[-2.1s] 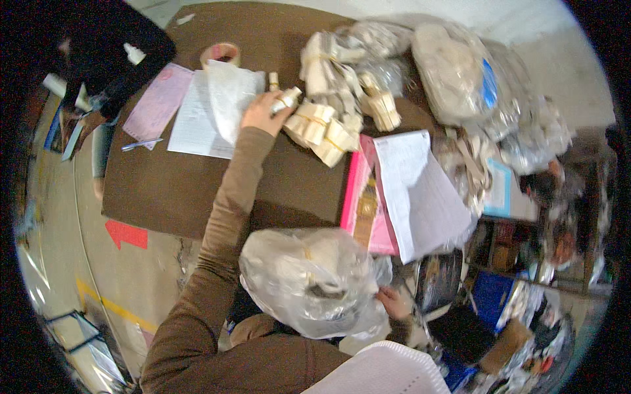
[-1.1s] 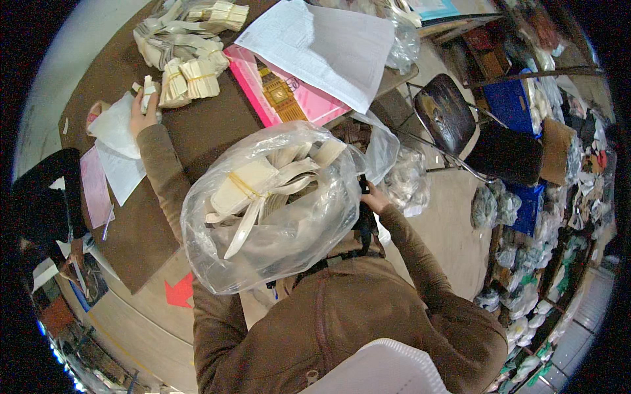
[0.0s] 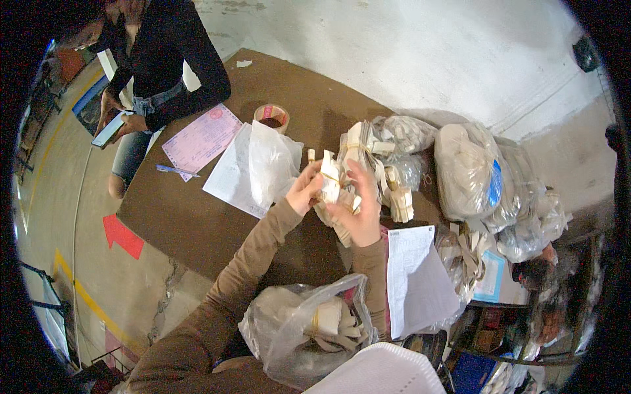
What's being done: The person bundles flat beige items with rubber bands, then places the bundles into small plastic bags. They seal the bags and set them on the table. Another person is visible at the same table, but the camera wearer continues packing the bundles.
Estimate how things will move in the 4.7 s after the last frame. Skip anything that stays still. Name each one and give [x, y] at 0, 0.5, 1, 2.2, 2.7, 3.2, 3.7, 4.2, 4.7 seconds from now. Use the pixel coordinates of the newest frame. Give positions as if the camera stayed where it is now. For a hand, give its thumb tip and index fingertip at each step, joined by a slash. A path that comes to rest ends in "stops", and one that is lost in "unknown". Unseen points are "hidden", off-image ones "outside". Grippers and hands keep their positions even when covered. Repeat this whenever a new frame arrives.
beige strip bundle with white label: [329, 179] [343, 197] [314, 167] [333, 186] [330, 184] [309, 185] [319, 180] [319, 182] [318, 186]
thin beige strip bundle: [312, 156] [312, 156] [312, 156] [312, 156] [312, 156] [312, 156] [312, 156] [312, 156] [297, 148]
left hand: [322, 177]/[327, 165] [327, 191]/[335, 180] [290, 159]/[303, 157] [301, 172]/[319, 181] [294, 163]/[317, 175] [292, 166]/[296, 176] [307, 170]/[305, 159] [305, 167]/[298, 163] [283, 159]/[280, 151]
right hand: [332, 201]/[354, 168] [315, 214]/[345, 180] [359, 217]/[369, 189] [339, 198]/[341, 191] [341, 195]/[344, 188] [390, 191]/[383, 191] [390, 194]/[385, 192] [378, 190]/[377, 195] [399, 198]/[394, 199]

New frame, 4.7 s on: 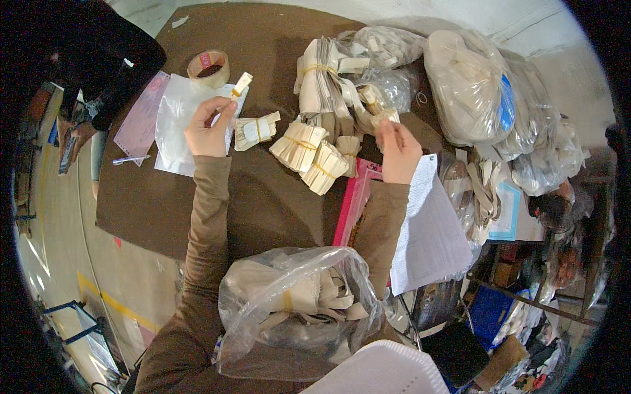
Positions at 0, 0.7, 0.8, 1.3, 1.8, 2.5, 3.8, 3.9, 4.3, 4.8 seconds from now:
thin beige strip bundle: [239, 89] [221, 104] [226, 105] [234, 107] [257, 108] [281, 119] [368, 201] stops
rubber-banded beige strip bundle: [348, 154] [350, 141] [353, 134] [338, 161] stops
small rubber-banded beige strip bundle: [371, 98] [371, 98] [371, 98] [371, 98] [363, 98] [309, 118] [396, 187] [393, 198] [247, 276] [333, 241]
small translucent plastic bag: [185, 118] [185, 118] [185, 118] [185, 118] [185, 118] [185, 118] [223, 199] [241, 185] [257, 202] [236, 207]
left hand: [230, 106]/[226, 99] [221, 106]/[225, 95] [224, 106]/[229, 96] [231, 107]/[240, 98] [263, 117]/[265, 105] [272, 119]/[292, 109] [256, 243]/[240, 198] [260, 235]/[260, 208] [239, 185]/[243, 173] [243, 234]/[250, 202]
right hand: [385, 124]/[380, 125] [350, 140]/[362, 127] [357, 133]/[370, 121] [372, 125]/[377, 114] [361, 113]/[375, 95] [307, 131]/[316, 111] [387, 181]/[382, 168] [382, 191]/[373, 176] [242, 279]/[240, 242] [337, 237]/[314, 212]

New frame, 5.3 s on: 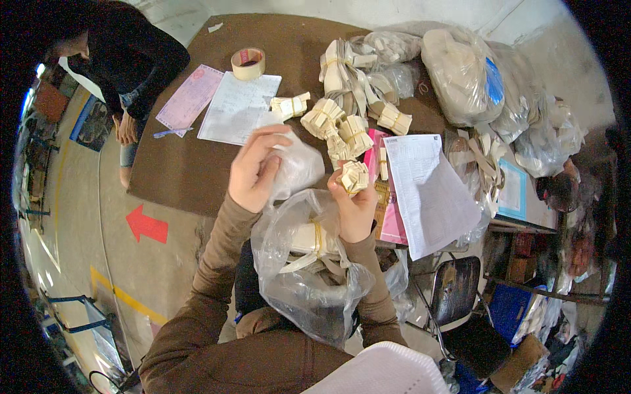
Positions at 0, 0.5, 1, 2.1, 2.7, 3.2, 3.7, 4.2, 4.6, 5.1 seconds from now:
small rubber-banded beige strip bundle: [354, 177] [314, 90] [315, 108] stops
small translucent plastic bag: [294, 165] [289, 141] [281, 148] [286, 149] stops
left hand: [280, 162]/[290, 146] [318, 104]/[323, 86] [322, 121]/[321, 110] [320, 122]/[321, 97] [322, 119]/[321, 97] [320, 121]/[323, 97] [322, 123]/[324, 102] [322, 123]/[324, 100] stops
right hand: [327, 184]/[336, 163] [328, 108]/[336, 82] [329, 107]/[326, 105] [328, 104]/[325, 89] [329, 105]/[330, 91] [325, 110]/[326, 104] stops

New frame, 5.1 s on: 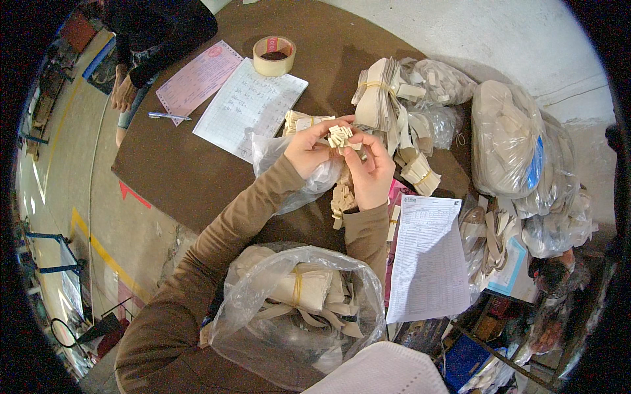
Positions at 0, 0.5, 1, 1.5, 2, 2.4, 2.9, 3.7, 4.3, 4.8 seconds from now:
small rubber-banded beige strip bundle: [340, 137] [340, 138] [340, 138] [341, 139] [345, 144] [346, 147] [346, 149] [346, 142] [361, 138] [350, 155]
small translucent plastic bag: [292, 174] [292, 174] [292, 174] [291, 174] [292, 175] [292, 175] [292, 176] [292, 175] [304, 170] [298, 140]
left hand: [340, 150]/[350, 124] [338, 151]/[349, 127] [335, 153]/[348, 125] [333, 155]/[347, 125] [339, 155]/[354, 129] [338, 158]/[355, 131] [337, 158]/[356, 133] [332, 155]/[351, 124] [326, 140]/[334, 104] [274, 94]/[280, 81]
right hand: [346, 147]/[351, 140] [346, 146]/[353, 140] [348, 144]/[352, 135] [349, 145]/[350, 129] [349, 145]/[354, 137] [348, 146]/[356, 141] [349, 145]/[356, 144] [342, 146]/[353, 132] [385, 139]/[387, 124] [330, 160]/[346, 125]

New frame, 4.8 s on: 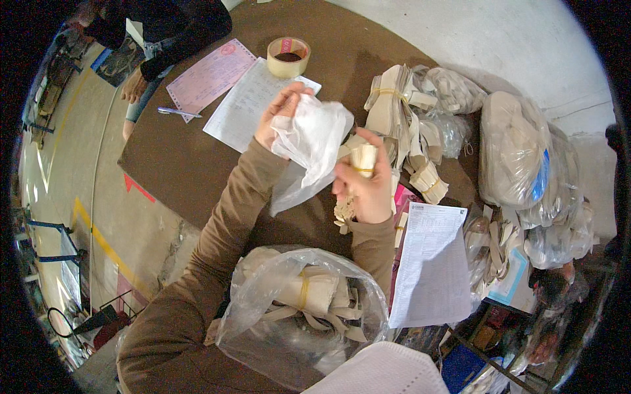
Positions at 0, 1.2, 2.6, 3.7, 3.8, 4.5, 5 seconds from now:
wide beige strip bundle: hidden hidden [355, 158] [355, 158] [355, 158] [376, 134] [470, 129]
small rubber-banded beige strip bundle: [363, 161] [339, 168] hidden hidden hidden hidden hidden
small translucent plastic bag: [311, 143] [333, 125] [251, 88] [343, 108] [340, 99] [326, 87] [338, 97]
left hand: [288, 96]/[295, 83] [299, 127]/[326, 110] [185, 102]/[194, 8] [307, 118]/[338, 49] [306, 119]/[337, 49] [288, 86]/[309, 31] [301, 100]/[331, 41]
right hand: [342, 165]/[360, 131] [326, 175]/[336, 132] [373, 110]/[403, 66] [373, 143]/[381, 92] [387, 145]/[391, 99] [372, 156]/[382, 118] [501, 141]/[465, 96]

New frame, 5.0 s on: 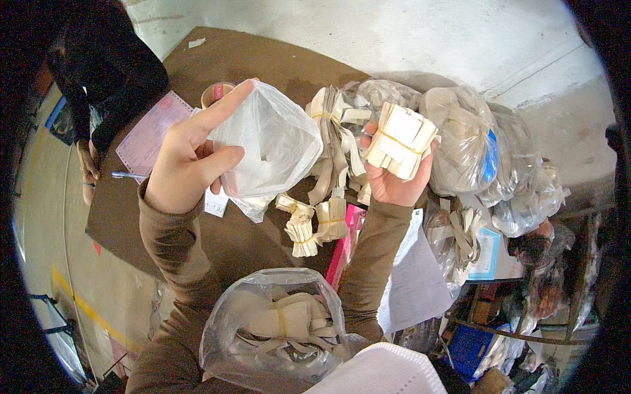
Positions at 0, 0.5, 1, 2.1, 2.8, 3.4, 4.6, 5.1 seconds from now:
thick labelled beige strip bundle: [377, 195] [377, 195] [377, 195] [448, 173] [414, 171] [414, 148] [279, 166] hidden
small translucent plastic bag: [264, 146] [289, 155] [235, 142] [234, 142] [241, 154] [238, 157] [245, 143] [243, 138]
left hand: [231, 157]/[249, 91] [261, 171]/[274, 95] [197, 146]/[205, 82] [196, 148]/[207, 86] [215, 147]/[226, 84] [213, 150]/[227, 86] [231, 173]/[256, 100] [218, 147]/[232, 75]
right hand: [437, 141]/[392, 108] [432, 166]/[399, 112] [277, 175]/[290, 158] [475, 176]/[452, 137] [436, 164]/[422, 139] [426, 143]/[435, 115] [289, 154]/[277, 140] [245, 193]/[263, 146]

